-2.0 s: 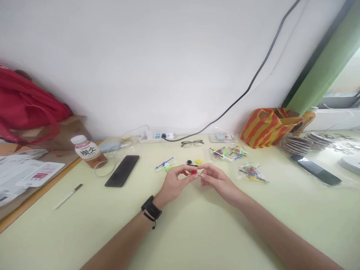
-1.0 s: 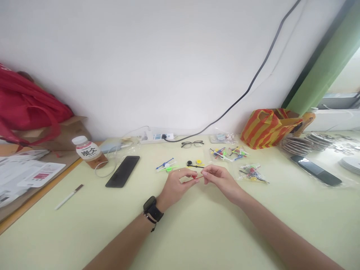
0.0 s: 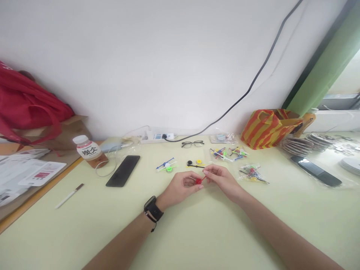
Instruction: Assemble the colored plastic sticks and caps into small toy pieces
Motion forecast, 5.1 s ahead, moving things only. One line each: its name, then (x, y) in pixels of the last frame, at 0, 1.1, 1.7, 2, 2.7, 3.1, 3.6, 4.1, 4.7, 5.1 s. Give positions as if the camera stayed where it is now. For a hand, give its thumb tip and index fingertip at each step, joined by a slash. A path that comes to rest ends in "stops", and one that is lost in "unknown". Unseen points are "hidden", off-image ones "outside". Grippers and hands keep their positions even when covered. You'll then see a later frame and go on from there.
red plastic cap: (199, 181) (196, 173) (197, 174) (197, 174) (196, 176) (196, 175) (196, 175) (195, 175) (195, 176) (188, 175)
red plastic stick: (202, 179) (196, 174) (198, 175) (198, 174) (198, 180) (197, 178) (198, 178) (196, 176) (196, 175) (195, 173)
left hand: (205, 188)/(205, 182) (197, 176)/(196, 171) (198, 177)/(198, 173) (197, 177)/(197, 172) (198, 178)/(198, 174) (196, 175)/(196, 172) (197, 175)/(197, 173) (196, 176)/(196, 173) (198, 176)/(198, 170) (195, 172)/(192, 177)
right hand: (204, 172)/(204, 174) (208, 169)/(220, 190) (201, 177)/(199, 175) (202, 175)/(202, 175) (200, 178)/(199, 177) (201, 183)/(197, 169) (200, 179)/(201, 178) (204, 174)/(213, 190) (200, 179)/(199, 180) (208, 177)/(200, 167)

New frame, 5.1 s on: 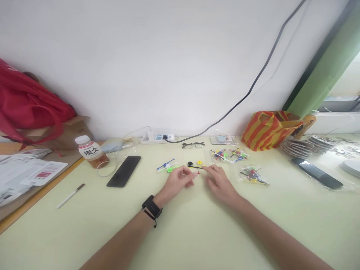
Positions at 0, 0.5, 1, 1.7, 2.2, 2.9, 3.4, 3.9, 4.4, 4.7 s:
red plastic cap: (189, 175) (180, 173) (171, 171) stops
red plastic stick: (197, 173) (187, 174) (171, 170) stops
black plastic stick: (196, 167) (197, 169) (203, 175) (203, 175) (205, 172) (203, 172) (202, 174) (203, 171) (205, 168) (206, 170)
black plastic cap: (190, 164) (190, 164) (190, 164) (190, 164) (190, 164) (193, 173) (196, 182) stops
left hand: (196, 173)/(193, 178) (189, 175)/(193, 173) (200, 187)/(203, 177) (201, 191)/(200, 178) (198, 189)/(201, 176) (194, 181)/(197, 170) (197, 186)/(201, 182) (198, 187)/(202, 186) stops
right hand: (208, 178)/(201, 168) (206, 180)/(203, 172) (212, 178)/(211, 181) (210, 178)/(208, 180) (211, 177)/(209, 179) (209, 176)/(206, 177) (209, 178)/(206, 178) (210, 176)/(208, 177) (211, 172)/(210, 173) (209, 174)/(208, 173)

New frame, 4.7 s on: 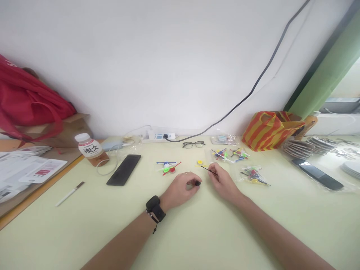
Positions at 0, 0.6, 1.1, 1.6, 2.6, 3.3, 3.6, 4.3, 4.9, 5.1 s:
black plastic stick: (208, 170) (202, 167) (196, 179) (198, 179) (202, 186) (201, 180) stops
left hand: (198, 187)/(203, 185) (199, 182)/(200, 177) (202, 183)/(204, 181) (202, 183)/(202, 181) (203, 187)/(203, 181) (200, 179)/(198, 176) stops
right hand: (210, 173)/(209, 173) (208, 172)/(206, 169) (200, 182)/(200, 182) (200, 181)/(202, 182) (206, 173)/(205, 169) (213, 168)/(221, 184) (202, 178)/(202, 175) (207, 172)/(214, 182) (204, 180)/(201, 163) (204, 180)/(200, 166)

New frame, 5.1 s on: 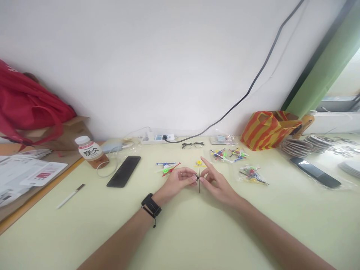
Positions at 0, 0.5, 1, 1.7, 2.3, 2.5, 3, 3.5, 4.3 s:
black plastic stick: (199, 178) (199, 179) (199, 179) (198, 180) (198, 178) (198, 178) (198, 179) (198, 179) (183, 180)
left hand: (199, 179)/(197, 176) (199, 179)/(198, 177) (199, 179)/(198, 176) (199, 178)/(197, 176) (198, 178)/(196, 176) (198, 178)/(197, 176) (197, 177)/(196, 176) (198, 177)/(196, 174) (189, 178)/(193, 174)
right hand: (203, 180)/(199, 166) (200, 180)/(202, 181) (203, 179)/(200, 181) (202, 180)/(197, 174) (199, 182)/(202, 186) (200, 181)/(200, 181) (203, 179)/(208, 189) (199, 183)/(199, 184) (208, 179)/(203, 171)

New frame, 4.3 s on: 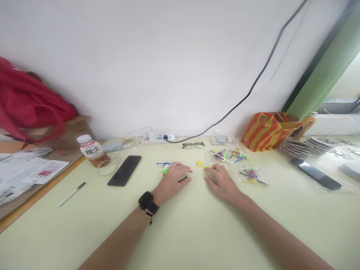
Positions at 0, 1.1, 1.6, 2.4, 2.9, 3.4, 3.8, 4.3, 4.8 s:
black plastic stick: (183, 179) (160, 174) stops
yellow plastic cap: (200, 163) (200, 163) (200, 163) (200, 163) (193, 181) (193, 178) (196, 178) (199, 181) (199, 183)
yellow plastic stick: (206, 167) (204, 173) (209, 171) (211, 174) (205, 181) (200, 178) (196, 180) (199, 182) (199, 184)
left hand: (190, 178)/(193, 174) (188, 178)/(180, 185) (190, 180)/(183, 186) (191, 180)/(186, 183) (194, 185)/(193, 183) (192, 182)/(196, 179) (198, 184)/(200, 179) (199, 185)/(204, 180) (198, 186)/(204, 183)
right hand: (208, 179)/(204, 171) (211, 174)/(210, 176) (214, 172)/(208, 172) (208, 173)/(207, 178) (202, 180)/(211, 185) (204, 177)/(207, 182) (206, 183)/(202, 181) (206, 186)/(203, 179) (203, 183)/(202, 179)

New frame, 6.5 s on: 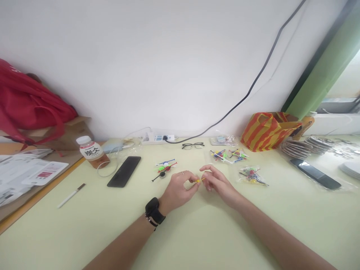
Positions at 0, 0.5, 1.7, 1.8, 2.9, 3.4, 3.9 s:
yellow plastic cap: (199, 181) (194, 172) (195, 173) (195, 173) (182, 158) (181, 173) (176, 172)
yellow plastic stick: (200, 181) (196, 180) (194, 177) (194, 177) (178, 164) (183, 171) (177, 171)
left hand: (198, 183)/(197, 185) (198, 176)/(193, 175) (194, 173)/(194, 170) (194, 173)/(194, 170) (170, 153)/(180, 157) (190, 172)/(191, 176) (181, 171)/(175, 161)
right hand: (204, 173)/(202, 173) (203, 172)/(197, 178) (204, 178)/(204, 157) (204, 177)/(202, 169) (200, 181)/(206, 191) (199, 182)/(205, 193) (199, 186)/(209, 193)

